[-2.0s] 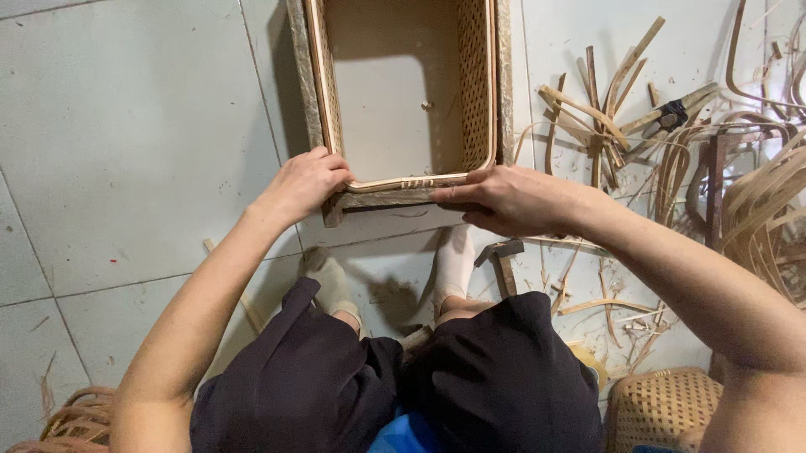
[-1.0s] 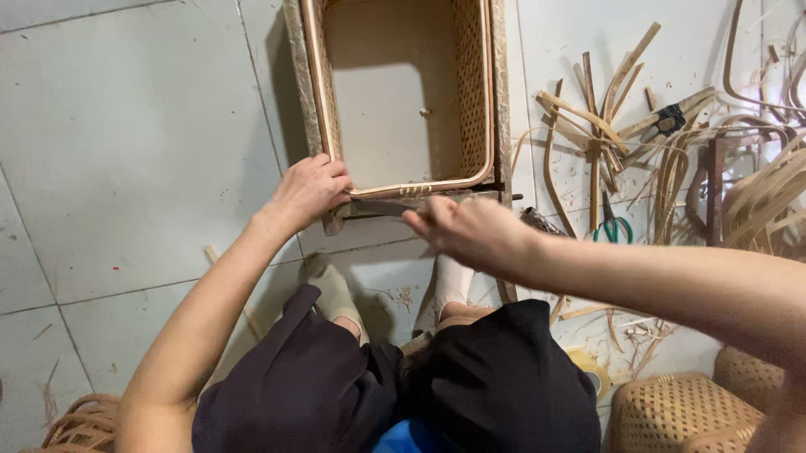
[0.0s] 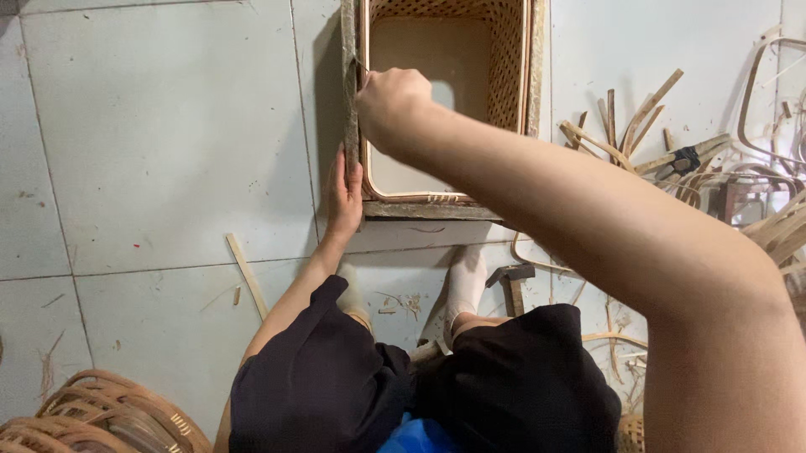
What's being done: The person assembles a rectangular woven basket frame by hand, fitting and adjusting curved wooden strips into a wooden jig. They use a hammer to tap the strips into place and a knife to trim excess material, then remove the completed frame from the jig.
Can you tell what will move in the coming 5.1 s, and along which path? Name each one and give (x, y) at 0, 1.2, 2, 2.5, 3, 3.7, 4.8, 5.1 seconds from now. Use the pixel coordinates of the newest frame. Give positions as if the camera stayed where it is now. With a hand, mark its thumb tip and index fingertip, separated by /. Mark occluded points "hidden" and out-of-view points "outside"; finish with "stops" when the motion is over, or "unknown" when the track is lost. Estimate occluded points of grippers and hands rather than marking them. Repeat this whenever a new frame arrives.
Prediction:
knife with dark blade and wooden handle: (360, 81) (540, 174) (567, 192) stops
left hand: (358, 165)/(344, 142) (430, 204)/(430, 191) stops
right hand: (379, 118)/(399, 112) (541, 221)/(545, 182) (544, 235)/(560, 200) (491, 228)/(513, 194) (509, 227)/(502, 212) (502, 235)/(516, 208) (491, 228)/(504, 198) (492, 228)/(509, 199)

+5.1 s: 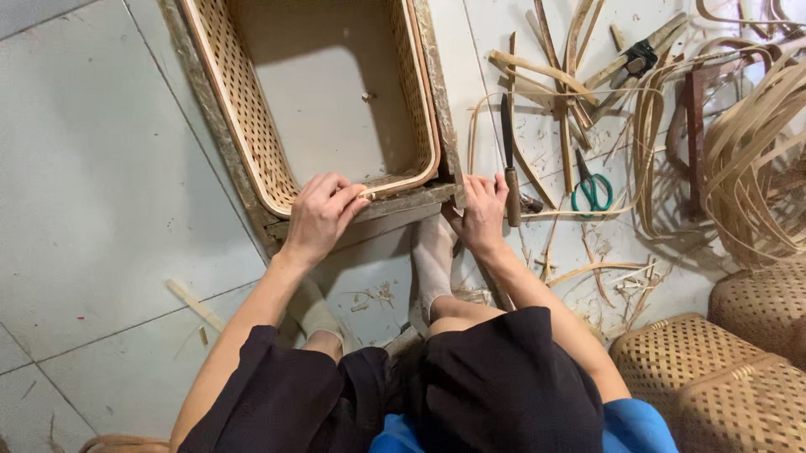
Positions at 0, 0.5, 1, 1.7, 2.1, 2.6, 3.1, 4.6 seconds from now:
rectangular woven basket frame: (315, 81) (318, 82) (315, 81) (313, 83) (317, 75) (312, 78) (310, 76) (272, 73)
rectangular wooden jig: (319, 91) (319, 91) (319, 91) (319, 91) (319, 91) (319, 91) (319, 91) (275, 80)
left hand: (365, 201)/(358, 191) (366, 204)/(358, 193) (364, 202)/(358, 188) (364, 205)/(358, 190) (366, 200)/(355, 189) (363, 200)/(355, 189) (364, 203)/(355, 190) (212, 119)/(165, 58)
right hand: (445, 204)/(455, 170) (472, 194)/(461, 187) (466, 195)/(463, 188) (443, 215)/(463, 157) (425, 181)/(439, 110) (468, 177)/(469, 145) (455, 193)/(459, 162) (381, 77)/(395, 2)

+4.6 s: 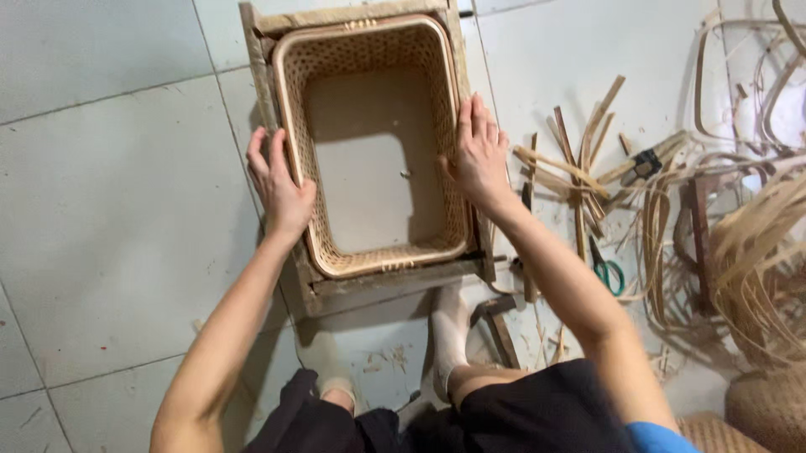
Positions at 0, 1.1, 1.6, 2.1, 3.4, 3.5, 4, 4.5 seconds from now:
rectangular woven basket frame: (373, 148) (411, 166) (411, 166) (411, 166) (387, 200) (391, 194) (369, 136) (369, 136)
rectangular wooden jig: (373, 154) (379, 158) (359, 189) (358, 185) (379, 198) (383, 194) (363, 137) (355, 147)
left hand: (307, 180)/(284, 131) (289, 112)/(248, 79) (252, 54)/(262, 66) (251, 50)/(255, 58) (362, 82)/(361, 69) (365, 82)/(370, 62) (397, 304)/(405, 256) (348, 306)/(328, 265)
right hand: (452, 156)/(473, 101) (507, 59)/(506, 47) (465, 44)/(450, 44) (478, 8)/(459, 7) (465, 5)/(454, 29) (467, 3)/(455, 23) (491, 256)/(491, 254) (473, 275)/(488, 226)

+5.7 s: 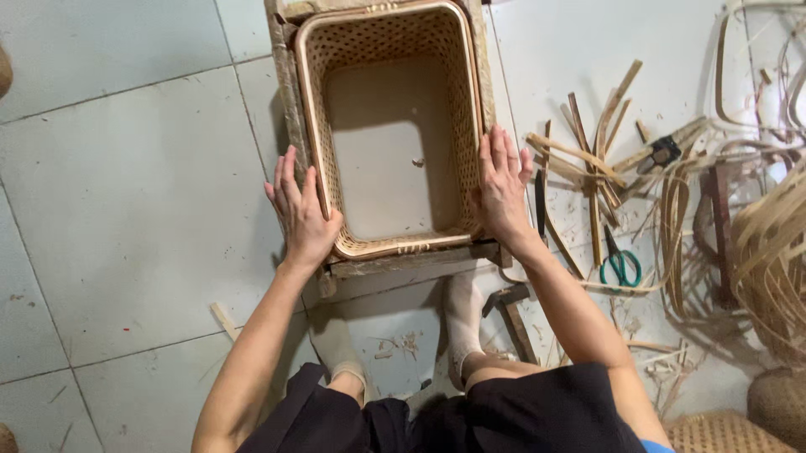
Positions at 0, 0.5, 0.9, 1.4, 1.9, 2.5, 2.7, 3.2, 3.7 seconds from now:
rectangular woven basket frame: (393, 132) (401, 126) (390, 129) (394, 130) (392, 124) (383, 133) (381, 131) (380, 120) (406, 112)
left hand: (326, 211)/(312, 172) (362, 202)/(339, 163) (430, 248)/(433, 229) (428, 248)/(429, 233) (432, 242)/(430, 233) (324, 196)/(303, 148) (320, 194)/(298, 143) (320, 183)/(290, 128) (339, 192)/(298, 124)
right hand: (477, 195)/(488, 138) (512, 181)/(514, 150) (520, 256)/(513, 237) (492, 252)/(502, 219) (491, 248)/(503, 224) (467, 169)/(484, 115) (480, 169)/(482, 109) (494, 165)/(497, 97) (515, 166)/(525, 100)

